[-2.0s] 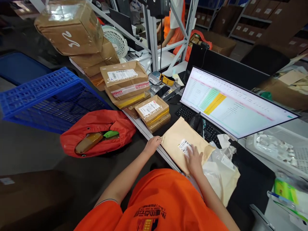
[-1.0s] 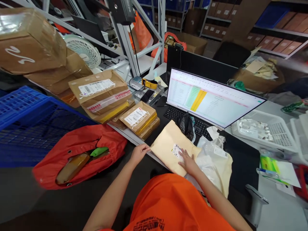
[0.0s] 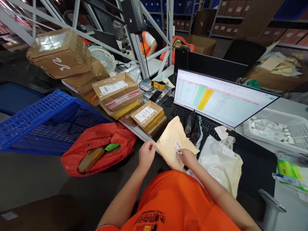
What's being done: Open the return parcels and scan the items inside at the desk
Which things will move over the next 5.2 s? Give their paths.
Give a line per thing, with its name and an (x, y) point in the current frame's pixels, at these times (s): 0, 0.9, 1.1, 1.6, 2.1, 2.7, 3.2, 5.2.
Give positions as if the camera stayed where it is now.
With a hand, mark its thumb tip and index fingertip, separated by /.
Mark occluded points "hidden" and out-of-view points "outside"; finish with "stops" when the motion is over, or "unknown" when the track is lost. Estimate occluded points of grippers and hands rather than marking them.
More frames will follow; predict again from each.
tan padded envelope: (175, 142) (183, 143) (184, 143) (181, 142) (177, 148) (176, 151) (168, 143) (183, 132)
left hand: (155, 143)/(156, 146) (155, 144)/(156, 143) (165, 151)/(164, 146) (158, 137)/(158, 142) (160, 149)/(159, 146) (162, 143)/(159, 149) (145, 135)/(146, 139) (175, 139)/(174, 138)
right hand: (178, 155)/(177, 153) (167, 157)/(170, 158) (165, 160)/(167, 160) (169, 161)/(170, 163) (164, 168)/(166, 168) (167, 152)/(172, 156) (185, 151)/(188, 157) (298, 192)/(288, 182)

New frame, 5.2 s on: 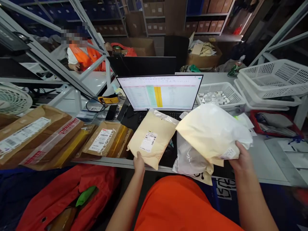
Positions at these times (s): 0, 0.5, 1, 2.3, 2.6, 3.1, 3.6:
tan padded envelope: (152, 137) (142, 137) stops
cream and white beauty bag: (213, 132) (168, 141) stops
cream and white beauty bag: (192, 157) (192, 157) (192, 157) (192, 157) (198, 150) stops
gray handheld barcode scanner: (235, 157) (235, 157) (233, 155) (216, 136) (220, 139) stops
left hand: (146, 149)/(146, 148) (153, 157)/(150, 151) (150, 151)/(149, 148) (170, 163)/(172, 161) (186, 174)/(188, 163) (193, 177)/(199, 166) (196, 178)/(199, 165)
right hand: (238, 141)/(232, 136) (195, 141)/(197, 139) (223, 147)/(223, 148) (210, 136)/(212, 137) (213, 138)/(217, 139) stops

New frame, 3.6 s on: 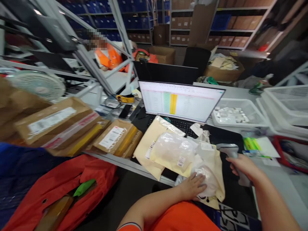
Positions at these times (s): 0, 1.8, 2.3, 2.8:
cream and white beauty bag: (207, 169) (172, 145) (173, 145) (171, 151)
cream and white beauty bag: (208, 201) (208, 201) (204, 176) (219, 146)
gray handheld barcode scanner: (233, 159) hidden (227, 186) (204, 170)
left hand: (200, 201)/(206, 186) (151, 148)/(151, 150) (159, 155)/(151, 149) (157, 165)/(160, 160)

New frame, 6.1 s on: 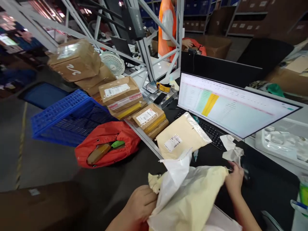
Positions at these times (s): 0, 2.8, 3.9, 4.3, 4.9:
tan padded envelope: (182, 136) outside hidden hidden hidden
black and teal plastic mailer: (195, 138) (60, 157) outside outside hidden
left hand: (156, 215)/(153, 216) (49, 185)/(56, 178) unknown
right hand: (226, 167)/(227, 162) (50, 182)/(50, 183) outside outside unknown

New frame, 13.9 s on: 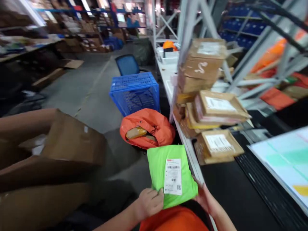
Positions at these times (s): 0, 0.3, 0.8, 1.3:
bright green poly mailer: (171, 175) (220, 199) outside (246, 220)
left hand: (160, 200)/(162, 202) (193, 229)/(199, 216) outside/(232, 217) (235, 224)/(229, 207)
right hand: (204, 183)/(189, 179) (239, 228)/(230, 203) outside outside

